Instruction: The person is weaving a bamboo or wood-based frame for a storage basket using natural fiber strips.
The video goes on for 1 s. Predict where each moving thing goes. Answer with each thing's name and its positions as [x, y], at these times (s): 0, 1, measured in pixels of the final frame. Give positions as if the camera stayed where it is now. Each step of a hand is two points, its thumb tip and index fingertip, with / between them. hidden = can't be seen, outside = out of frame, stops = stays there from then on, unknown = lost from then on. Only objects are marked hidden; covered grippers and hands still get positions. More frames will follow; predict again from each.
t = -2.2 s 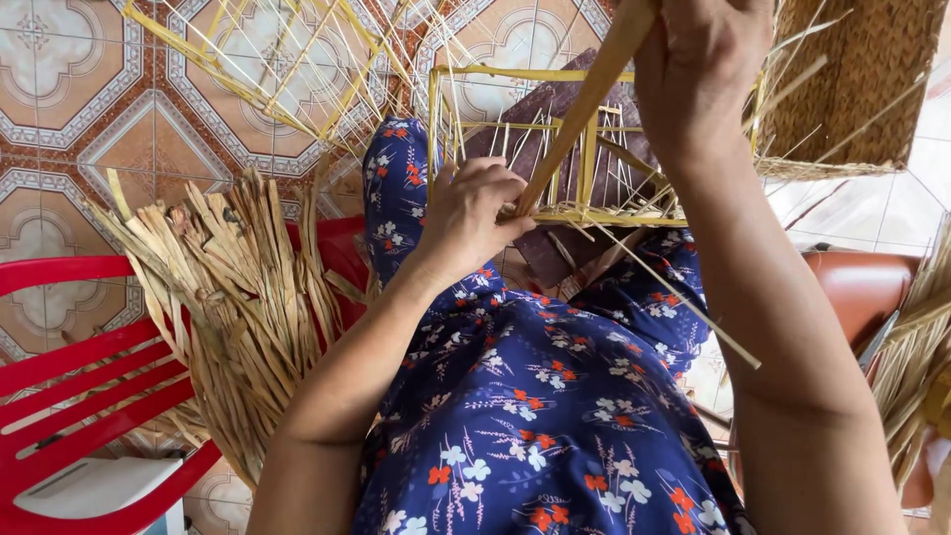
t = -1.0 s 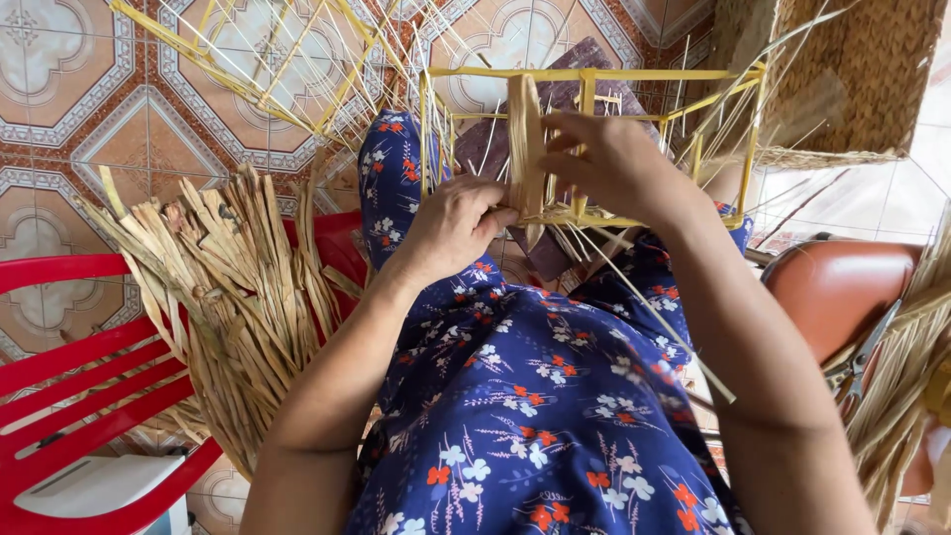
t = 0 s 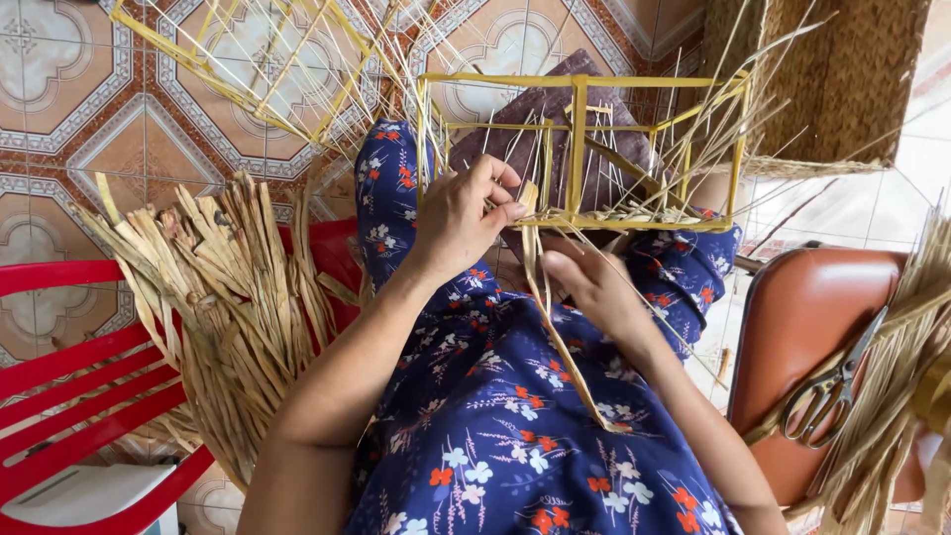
flat dried fiber strip: [550, 324] [621, 289]
left hand: [526, 206]/[510, 183] [535, 232]/[528, 225]
right hand: [558, 261]/[550, 249] [636, 296]/[616, 299]

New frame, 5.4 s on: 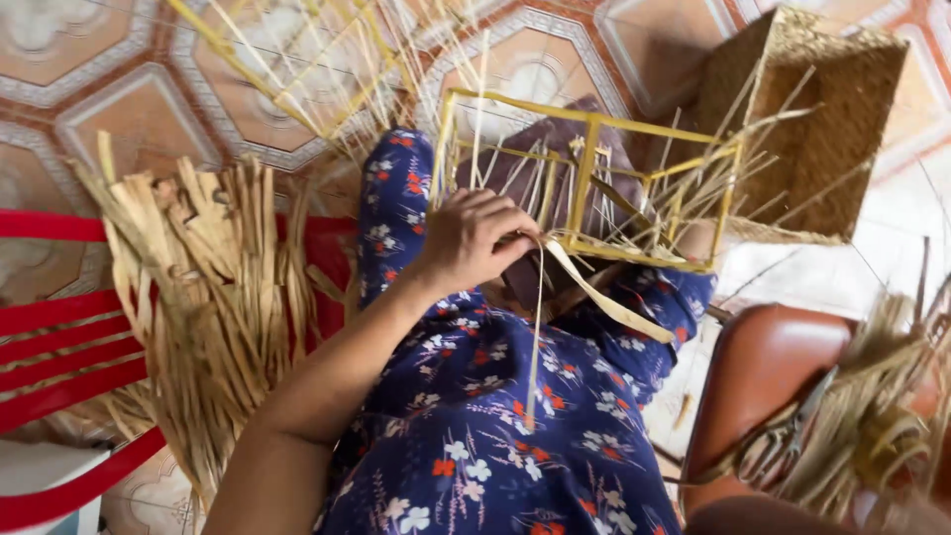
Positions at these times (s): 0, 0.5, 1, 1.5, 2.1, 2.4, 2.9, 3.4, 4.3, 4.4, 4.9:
yellow wire basket frame: [585, 178] [597, 180] [597, 181] [600, 182] [603, 179] [606, 180] [608, 180] [605, 180] [613, 181] [611, 182] [604, 182]
flat dried fiber strip: [597, 296] [585, 301] [594, 114] [589, 155] [578, 154] [571, 162] [569, 180] [570, 192] [664, 348] [651, 371] [550, 311]
left hand: [537, 244]/[529, 236] [524, 238]/[532, 230] [554, 214]/[538, 219] [545, 242]/[541, 217] [548, 246]/[551, 210] [545, 245]/[537, 213] [552, 234]/[544, 222] [551, 226]/[534, 227] [532, 209]/[528, 206] [516, 227]/[509, 214] [548, 217]/[550, 212]

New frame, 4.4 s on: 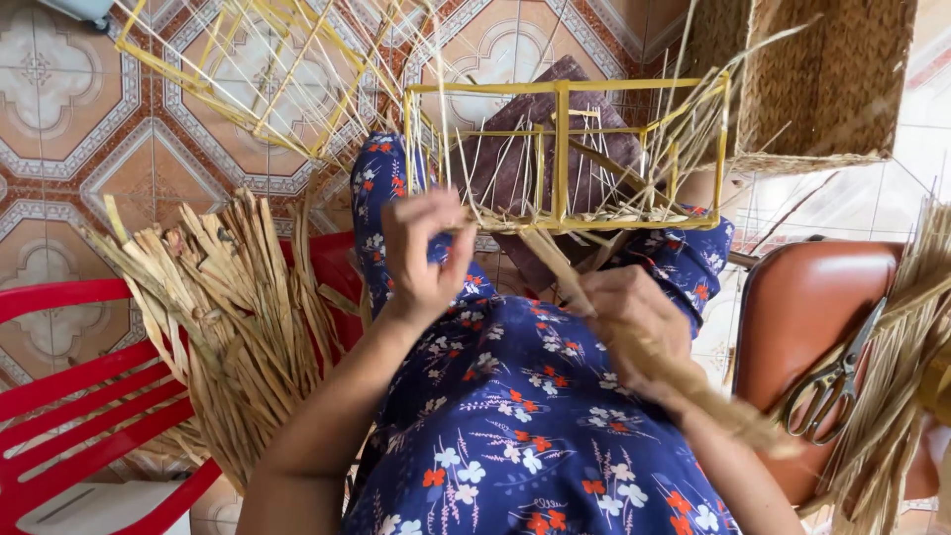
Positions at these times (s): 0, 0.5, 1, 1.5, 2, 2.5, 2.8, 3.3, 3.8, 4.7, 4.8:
flat dried fiber strip: [639, 345] [539, 295] [578, 76] [556, 131] [544, 150] [529, 166] [521, 181] [534, 157] [571, 324] [555, 231] [614, 147]
left hand: [472, 223]/[463, 210] [518, 201]/[520, 195] [527, 192]/[523, 192] [540, 227]/[525, 211] [541, 227]/[534, 207] [536, 230]/[524, 180] [521, 231]/[521, 208] [522, 210]/[512, 211] [527, 205]/[510, 214] [527, 197]/[524, 205] [530, 208]/[527, 202]
right hand: [582, 309]/[581, 302] [602, 226]/[590, 215] [553, 125]/[538, 109] [571, 97]/[566, 110] [562, 120]/[560, 131] [538, 134]/[549, 150] [534, 165]/[538, 156] [550, 241]/[544, 216] [597, 284]/[579, 262] [562, 241]/[546, 236] [577, 159]/[565, 136]

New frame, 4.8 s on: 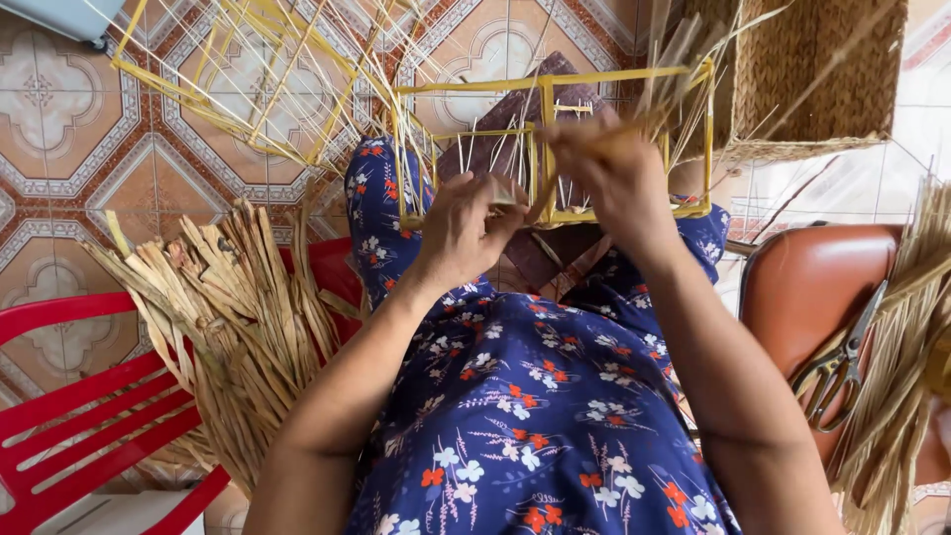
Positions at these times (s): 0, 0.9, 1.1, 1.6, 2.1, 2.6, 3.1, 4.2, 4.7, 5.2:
flat dried fiber strip: [602, 144] [545, 142] [542, 146] [537, 157] [550, 171] [561, 300] [649, 278] [592, 86] [587, 153] [588, 164]
left hand: [521, 209]/[518, 203] [533, 223]/[521, 201] [531, 220]/[520, 198] [534, 219]/[514, 195] [542, 213]/[522, 203] [540, 211]/[515, 211] [539, 211]/[521, 211] [559, 182]/[553, 180] [557, 225]/[541, 208] [556, 226]/[544, 199]
right hand: [564, 158]/[552, 136] [553, 120]/[539, 109] [545, 120]/[537, 117] [539, 137]/[535, 150] [565, 249]/[562, 226] [616, 333]/[608, 316] [640, 265]/[618, 270] [589, 150]/[566, 124] [588, 135]/[584, 119] [597, 144]/[592, 136]

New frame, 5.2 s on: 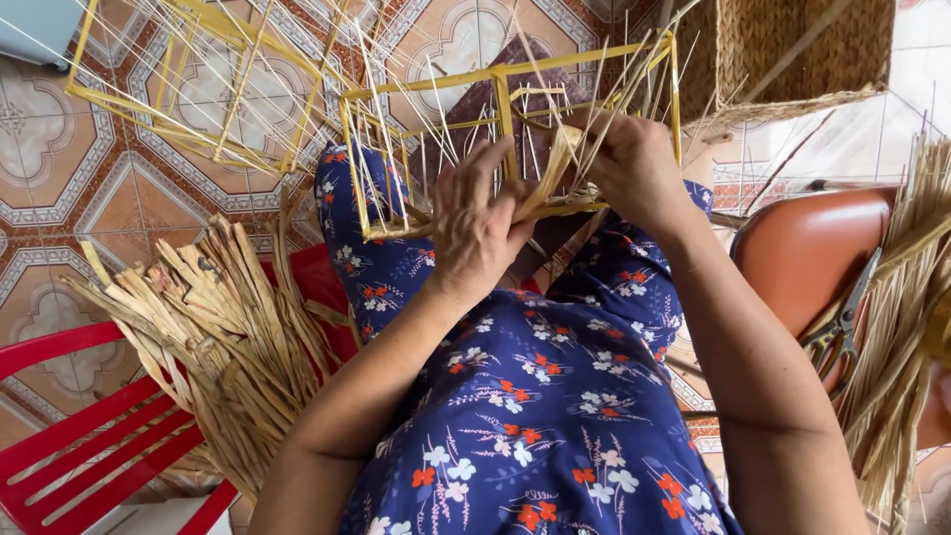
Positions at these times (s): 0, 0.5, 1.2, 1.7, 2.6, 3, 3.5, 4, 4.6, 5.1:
flat dried fiber strip: [557, 160] [558, 157] [554, 158] [539, 163] [540, 292] [573, 289] [582, 189] [596, 216] [623, 212] [596, 176]
left hand: [534, 225]/[518, 200] [534, 225]/[508, 156] [532, 217]/[513, 184] [523, 221]/[517, 205] [531, 207]/[518, 191] [519, 219]/[522, 199] [542, 212]/[534, 205] [533, 216]/[530, 211] [471, 197]/[463, 183] [546, 290]/[535, 260]
right hand: [563, 141]/[558, 132] [570, 123]/[567, 118] [548, 156]/[557, 124] [547, 163]/[541, 147] [582, 344]/[571, 339] [550, 259]/[546, 280] [623, 203]/[607, 206] [566, 230]/[566, 204] [542, 216]/[546, 215] [557, 188]/[554, 190]

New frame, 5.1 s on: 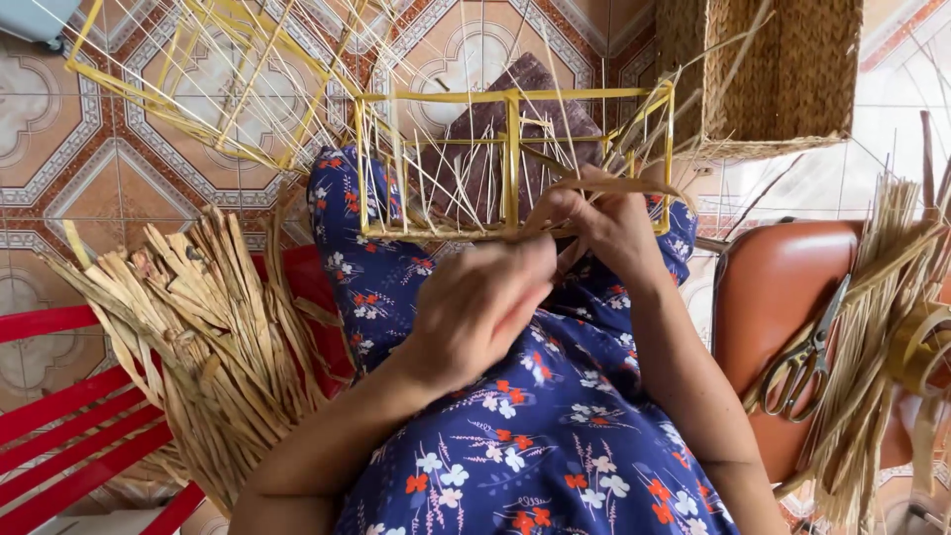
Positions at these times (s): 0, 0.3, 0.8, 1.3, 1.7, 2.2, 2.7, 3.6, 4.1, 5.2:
flat dried fiber strip: [594, 186] [589, 224] [575, 119] [552, 116] [552, 153] [550, 186] [548, 197] [540, 192] [577, 283] [531, 280]
left hand: [549, 288]/[543, 257] [540, 216]/[530, 201] [540, 181]/[525, 183] [541, 179]/[529, 183] [537, 243]/[524, 203] [543, 237]/[528, 217] [537, 240]/[526, 197] [532, 226]/[514, 227] [534, 220]/[515, 222] [524, 215]/[517, 213]
right hand: [557, 194]/[553, 197] [565, 220]/[565, 211] [716, 144]/[735, 70] [585, 143]/[564, 105] [555, 110]/[550, 100] [589, 141]/[555, 150] [549, 201]/[542, 185] [591, 270]/[591, 253] [614, 330]/[614, 344] [529, 283]/[521, 317]

